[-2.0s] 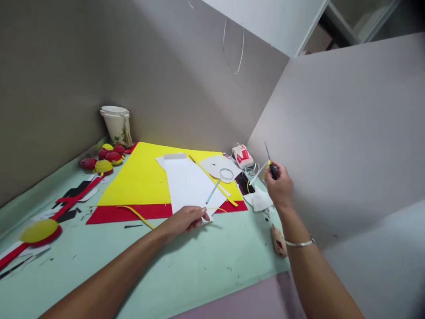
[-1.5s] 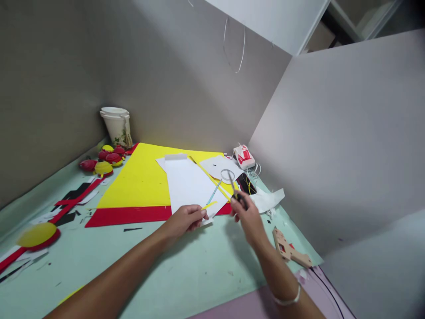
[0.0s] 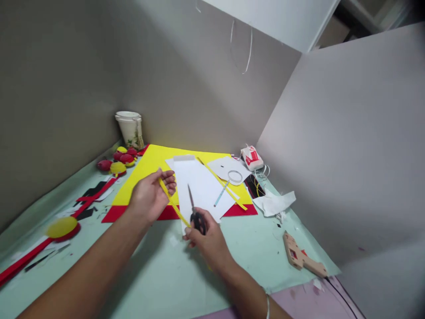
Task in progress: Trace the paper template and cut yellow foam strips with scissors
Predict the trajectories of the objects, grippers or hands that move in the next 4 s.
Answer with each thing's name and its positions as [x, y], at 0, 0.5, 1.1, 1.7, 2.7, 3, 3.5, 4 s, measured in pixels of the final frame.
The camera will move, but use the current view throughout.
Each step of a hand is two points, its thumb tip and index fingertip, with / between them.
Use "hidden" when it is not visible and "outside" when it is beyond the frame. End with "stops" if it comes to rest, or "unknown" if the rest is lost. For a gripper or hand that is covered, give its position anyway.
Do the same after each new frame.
black-handled scissors: [195, 214] [201, 229] [214, 235] [214, 236] [206, 252] [208, 249] [212, 238] [212, 236]
long yellow foam strip: [182, 217] [186, 218] [189, 221] [186, 227] [181, 233] [184, 230] [189, 219] [190, 218]
left hand: [162, 173]/[170, 173] [163, 179]/[173, 178] [161, 175]/[170, 176] [163, 179]/[173, 177] [155, 178]/[165, 173] [161, 178]/[169, 179] [179, 192]/[183, 191] [193, 217]/[197, 213]
right hand: [186, 230]/[192, 211] [197, 242]/[199, 228] [210, 245]/[211, 238] [209, 245]/[212, 240] [200, 266]/[205, 251] [202, 260]/[206, 247] [206, 248]/[211, 238] [206, 245]/[211, 236]

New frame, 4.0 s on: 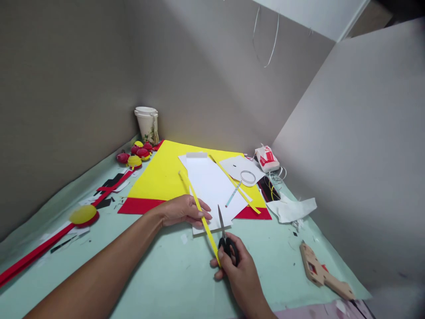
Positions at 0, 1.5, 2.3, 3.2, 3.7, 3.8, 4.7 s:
black-handled scissors: [224, 237] [222, 237] [215, 242] [225, 236] [226, 235] [226, 234] [217, 223]
long yellow foam strip: [202, 215] [201, 214] [201, 209] [197, 204] [185, 205] [193, 218] [204, 227]
left hand: [206, 215]/[209, 211] [203, 213]/[206, 210] [202, 207]/[202, 209] [199, 205]/[198, 203] [189, 190]/[192, 188] [192, 190]/[193, 189] [202, 203]/[203, 200]
right hand: [219, 245]/[223, 236] [217, 248]/[221, 238] [212, 260]/[211, 250] [222, 247]/[223, 237] [226, 244]/[224, 235] [231, 243]/[225, 234] [214, 232]/[216, 218]

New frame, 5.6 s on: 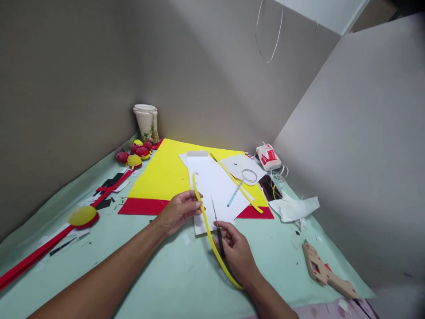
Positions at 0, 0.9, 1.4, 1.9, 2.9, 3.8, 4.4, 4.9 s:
left hand: [203, 203]/[202, 198] [205, 205]/[203, 200] [205, 205]/[202, 201] [205, 205]/[202, 201] [205, 206]/[202, 202] [207, 208]/[202, 203] [206, 208]/[203, 204] [208, 211]/[204, 207]
right hand: [214, 236]/[213, 225] [212, 248]/[208, 230] [216, 250]/[208, 230] [217, 249]/[209, 229] [218, 249]/[211, 229] [218, 249]/[211, 229] [219, 247]/[213, 228] [216, 250]/[211, 230]

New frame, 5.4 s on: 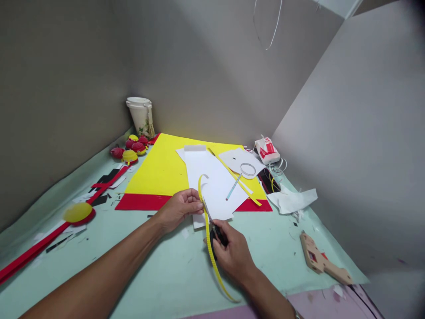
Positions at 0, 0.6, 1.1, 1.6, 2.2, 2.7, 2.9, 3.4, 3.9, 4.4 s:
black-handled scissors: [213, 227] [213, 228] [212, 225] [213, 225] [214, 225] [216, 224] [214, 225] [210, 231] [219, 222] [234, 213]
long yellow foam strip: [207, 230] [207, 231] [209, 230] [208, 232] [209, 232] [210, 237] [209, 238] [208, 246] [210, 239] [209, 243]
left hand: [205, 205]/[201, 201] [205, 206]/[200, 202] [205, 205]/[202, 203] [207, 207]/[202, 205] [206, 207]/[202, 205] [205, 204]/[204, 197] [204, 203]/[204, 197] [193, 188]/[193, 188] [196, 190]/[196, 188] [202, 202]/[202, 198]
right hand: [216, 243]/[210, 224] [217, 241]/[210, 224] [211, 241]/[209, 225] [214, 241]/[209, 224] [216, 238]/[211, 223] [208, 241]/[211, 220] [206, 242]/[209, 223] [205, 250]/[204, 230] [214, 231]/[213, 219] [230, 216]/[228, 206]

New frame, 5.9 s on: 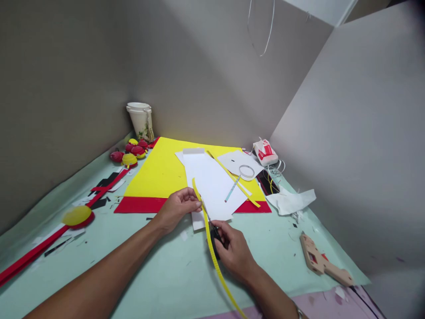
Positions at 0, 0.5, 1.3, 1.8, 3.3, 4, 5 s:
left hand: [202, 204]/[198, 201] [203, 203]/[199, 200] [203, 204]/[199, 200] [203, 204]/[199, 200] [204, 204]/[201, 207] [206, 208]/[203, 211] [207, 208]/[203, 211]

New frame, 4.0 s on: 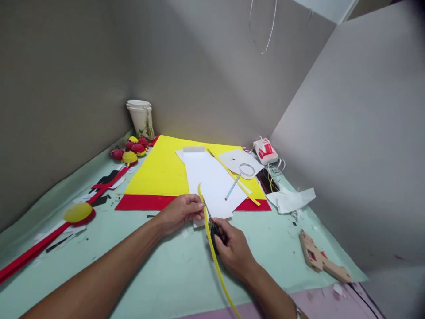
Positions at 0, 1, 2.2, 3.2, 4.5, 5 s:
long yellow foam strip: [212, 248] [210, 249] [214, 253] [214, 253] [213, 253] [204, 253]
left hand: [206, 206]/[203, 209] [207, 206]/[203, 209] [210, 211]/[205, 211] [202, 195]/[199, 198] [204, 201]/[202, 200] [204, 203]/[202, 202]
right hand: [217, 238]/[210, 222] [217, 240]/[210, 224] [209, 235]/[212, 218] [206, 239]/[209, 223] [213, 237]/[208, 222] [212, 238]/[209, 222]

